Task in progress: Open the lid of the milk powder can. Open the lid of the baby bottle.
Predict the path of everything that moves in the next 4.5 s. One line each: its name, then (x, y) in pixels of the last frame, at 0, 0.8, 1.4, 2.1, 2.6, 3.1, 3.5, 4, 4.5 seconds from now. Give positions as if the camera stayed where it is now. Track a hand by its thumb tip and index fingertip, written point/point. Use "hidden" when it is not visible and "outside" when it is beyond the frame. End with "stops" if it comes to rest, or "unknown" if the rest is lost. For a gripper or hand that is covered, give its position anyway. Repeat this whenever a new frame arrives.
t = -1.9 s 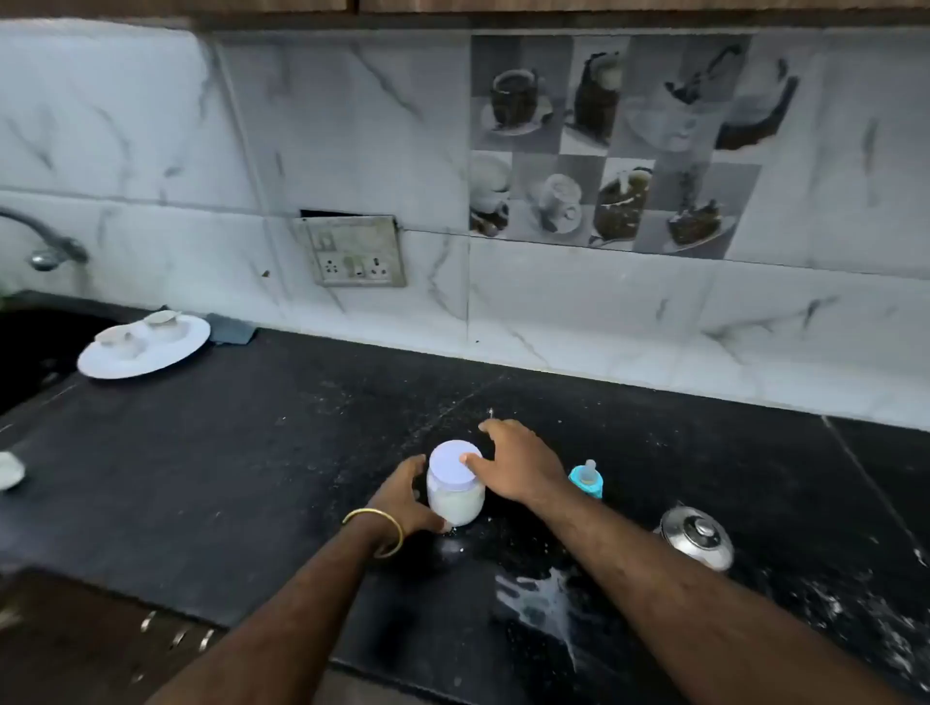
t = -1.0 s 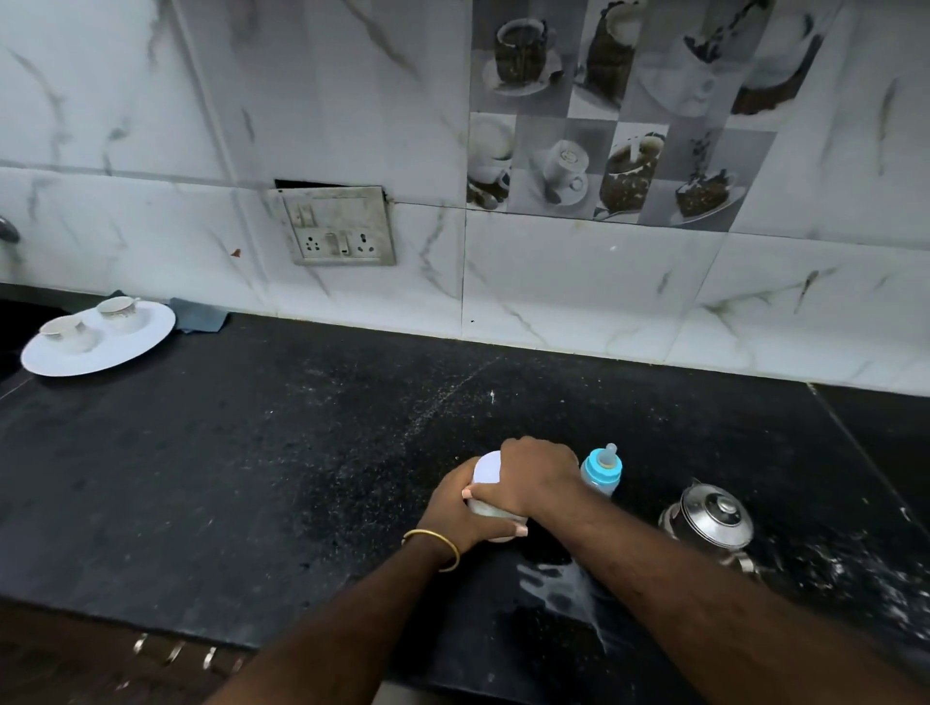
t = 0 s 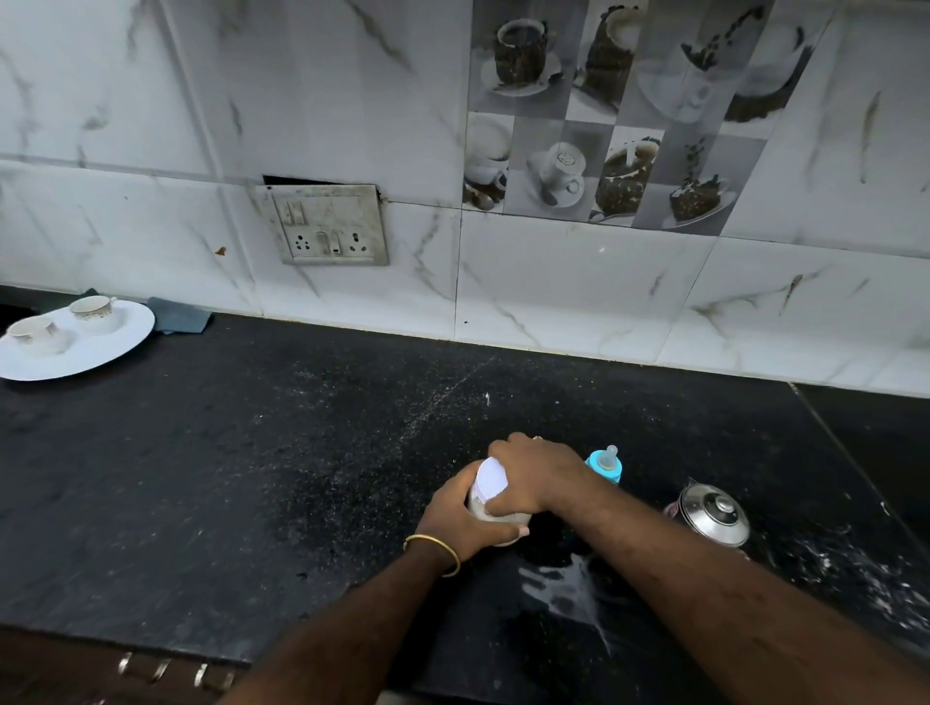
lavender round jar lid: (493, 478) (531, 420) (509, 457) (534, 493) stops
clear baby bottle: (604, 478) (604, 478) (604, 478) (604, 478) (604, 478) (604, 488) (613, 482) (609, 485) (629, 477)
blue bottle cap with nipple: (604, 462) (604, 462) (604, 462) (604, 462) (604, 462) (611, 461) (630, 443) (634, 456) (651, 449)
left hand: (525, 538)/(505, 474) (521, 542)/(502, 474) (519, 543)/(493, 477) (526, 527)/(474, 442) (625, 519)/(581, 457) (626, 506)/(604, 471) (638, 499)/(619, 467) (642, 504)/(619, 469) (660, 503)/(636, 467)
right hand: (487, 507)/(492, 460) (520, 450)/(522, 404) (498, 485)/(512, 437) (538, 470)/(517, 448) (637, 473)/(624, 436) (604, 473)/(612, 455) (605, 459)/(644, 449) (642, 494)/(609, 450) (638, 465)/(639, 440)

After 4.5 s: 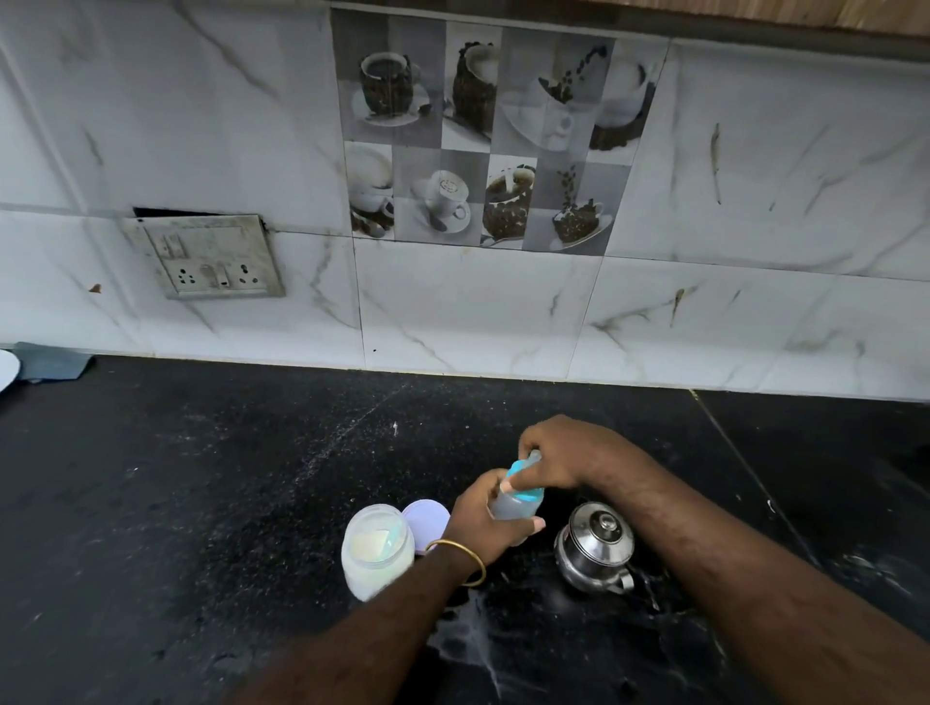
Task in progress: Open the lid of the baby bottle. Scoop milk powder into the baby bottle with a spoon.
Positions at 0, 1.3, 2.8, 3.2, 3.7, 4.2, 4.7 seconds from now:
clear baby bottle: (514, 503) (499, 514) (300, 530) (307, 536) (305, 535) (300, 532) (301, 495)
blue bottle cap with nipple: (525, 474) (523, 504) (497, 514) stops
small pale green scoop: (388, 541) (388, 541) hidden (378, 546) (376, 539) (375, 532) (387, 510)
left hand: (543, 528)/(523, 491) (524, 546)/(501, 507) (329, 559)/(307, 514) (335, 564)/(315, 520) (336, 564)/(314, 519) (330, 562)/(306, 516) (332, 522)/(308, 473)
right hand: (513, 491)/(519, 465) (537, 512)/(511, 495) (389, 526)/(385, 508) (381, 513)/(377, 513) (362, 549)/(374, 538) (393, 513)/(408, 517) (406, 497)/(413, 502)

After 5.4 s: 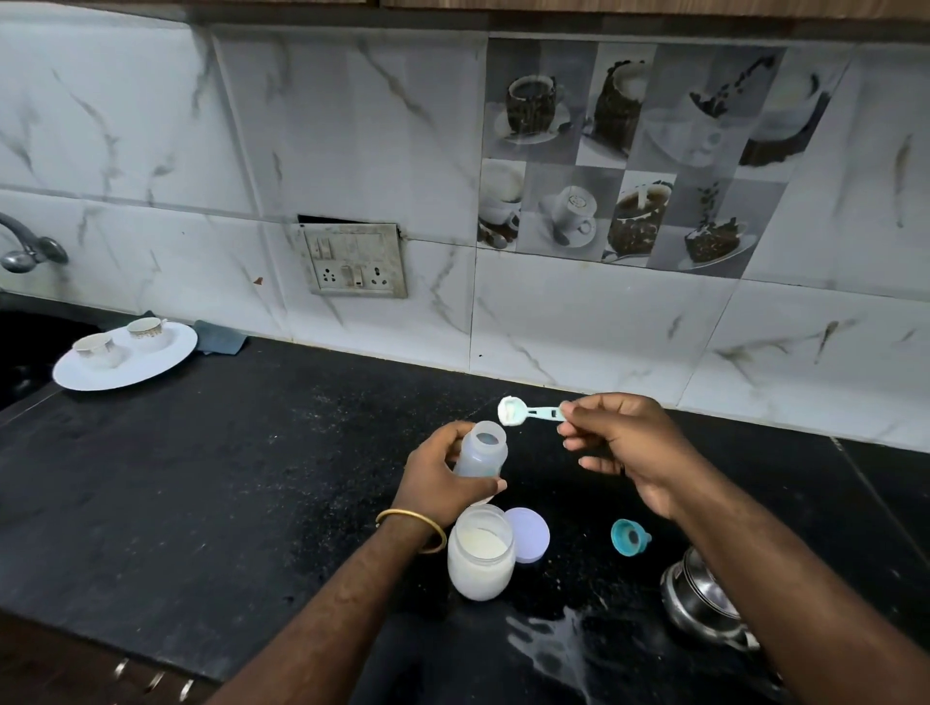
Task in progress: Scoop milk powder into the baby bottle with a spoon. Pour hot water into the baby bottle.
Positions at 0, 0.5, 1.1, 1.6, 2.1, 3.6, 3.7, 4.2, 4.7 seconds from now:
clear baby bottle: (481, 454) (488, 456) (489, 459) (490, 461) (492, 463) (462, 456) (472, 451) (598, 452) (636, 537)
small pale green scoop: (527, 411) (506, 428) (507, 435) (510, 440) (511, 437) hidden hidden hidden (491, 536)
small steel kettle: (706, 600) (706, 600) (706, 600) (706, 600) (706, 600) (706, 600) (706, 600) (706, 600) (740, 588)
left hand: (504, 487)/(484, 435) (513, 485)/(494, 434) (513, 487)/(494, 437) (513, 492)/(495, 441) (515, 494)/(496, 443) (486, 481)/(466, 432) (493, 477)/(476, 428) (618, 483)/(604, 430) (656, 575)/(642, 524)
right hand: (562, 405)/(559, 414) (536, 436)/(530, 429) (547, 449)/(539, 440) (544, 454)/(543, 452) (546, 457)/(545, 455) (486, 538)/(488, 538) (484, 537)/(485, 528) (687, 488)/(682, 482) (757, 590)/(764, 628)

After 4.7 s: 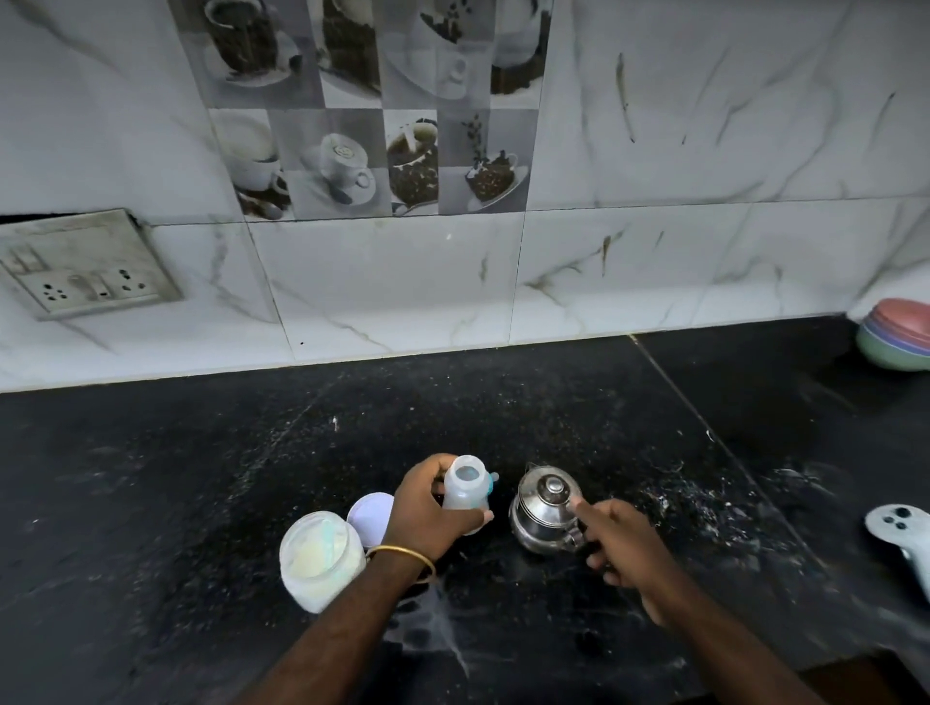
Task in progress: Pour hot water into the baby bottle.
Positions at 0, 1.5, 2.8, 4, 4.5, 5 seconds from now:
clear baby bottle: (466, 490) (475, 524) (474, 498) (479, 503) (485, 510) (486, 514)
left hand: (490, 519)/(469, 476) (501, 554)/(481, 500) (494, 527)/(480, 483) (504, 531)/(488, 486) (504, 540)/(488, 490) (509, 546)/(488, 494)
right hand: (573, 498)/(584, 527) (583, 516)/(589, 544) (577, 507)/(579, 541) (556, 467)/(591, 492) (559, 467)/(596, 493) (559, 467)/(600, 495)

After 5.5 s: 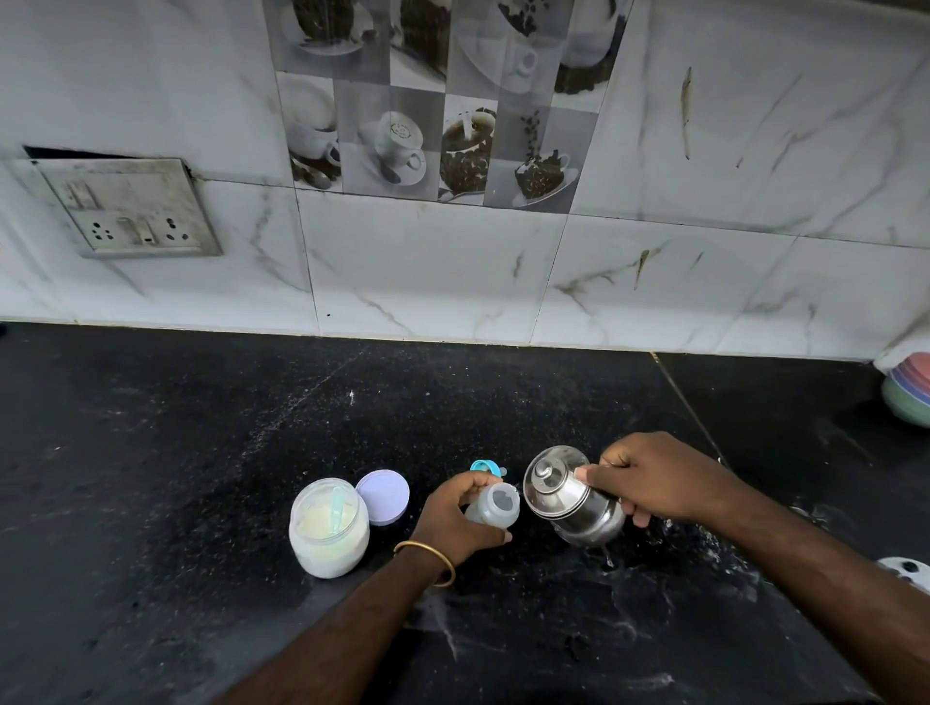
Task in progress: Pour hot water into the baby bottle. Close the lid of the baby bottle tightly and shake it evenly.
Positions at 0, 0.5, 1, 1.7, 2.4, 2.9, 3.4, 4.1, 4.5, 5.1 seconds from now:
clear baby bottle: (493, 507) (493, 507) (495, 508) (495, 509) (497, 512) (498, 515) (500, 513) (496, 512) (487, 509) (470, 502)
small steel kettle: (573, 496) (574, 492) (576, 489) (578, 490) (583, 491) (583, 491) (578, 498) (569, 516) (573, 526) (556, 526)
left hand: (513, 542)/(498, 489) (511, 543)/(497, 490) (513, 544)/(501, 492) (514, 546)/(501, 495) (513, 549)/(502, 496) (514, 553)/(504, 501) (515, 551)/(507, 498) (512, 545)/(500, 495) (504, 542)/(491, 492) (488, 532)/(473, 484)
right hand: (577, 469)/(621, 501) (573, 466)/(619, 497) (576, 463)/(619, 491) (577, 465)/(626, 495) (580, 466)/(631, 493) (580, 466)/(627, 493) (579, 474)/(619, 502) (593, 499)/(605, 536) (603, 524)/(607, 559) (585, 474)/(602, 470)

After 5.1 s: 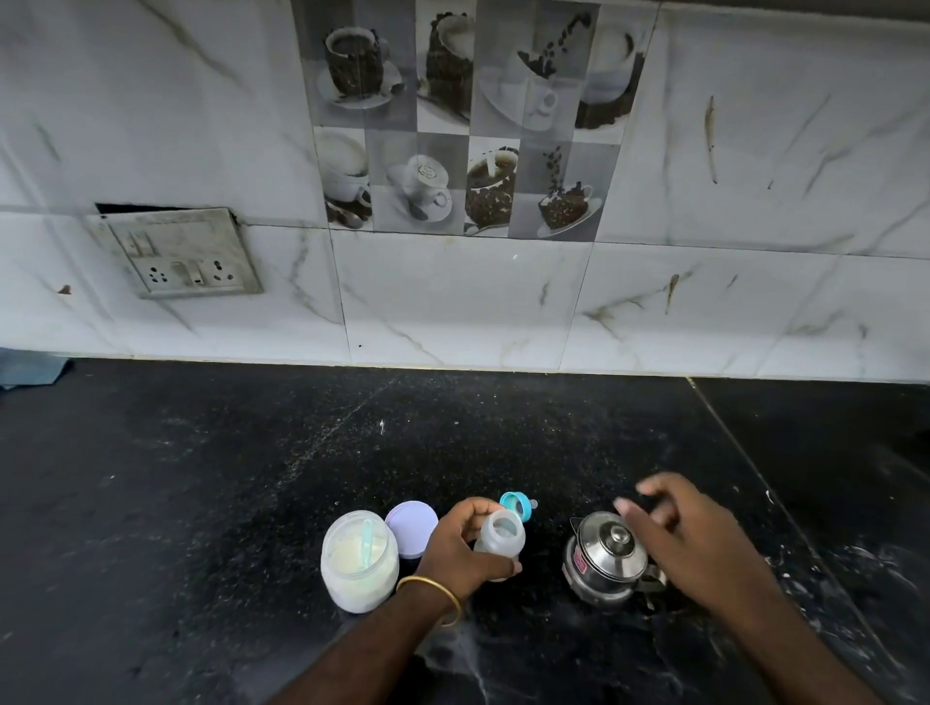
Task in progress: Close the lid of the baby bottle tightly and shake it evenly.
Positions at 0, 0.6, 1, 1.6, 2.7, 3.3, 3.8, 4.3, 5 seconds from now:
clear baby bottle: (500, 538) (492, 540) (490, 542) (498, 537) (500, 536) (503, 537) (506, 546) (491, 522) (497, 516)
blue bottle cap with nipple: (516, 504) (514, 509) (512, 518) (503, 499) (511, 505) (514, 508) (512, 506) (505, 492) (501, 478)
left hand: (519, 570)/(503, 519) (513, 575)/(496, 524) (510, 575)/(493, 527) (522, 564)/(501, 511) (524, 557)/(506, 502) (529, 559)/(511, 500) (534, 571)/(526, 531) (532, 539)/(515, 500) (531, 521)/(513, 492)
right hand: (618, 512)/(636, 507) (505, 477)/(533, 477) (494, 499)/(523, 506) (500, 519)/(486, 454) (511, 530)/(489, 480) (522, 525)/(493, 492) (494, 531)/(515, 503) (478, 503)/(511, 489) (479, 546)/(504, 435)

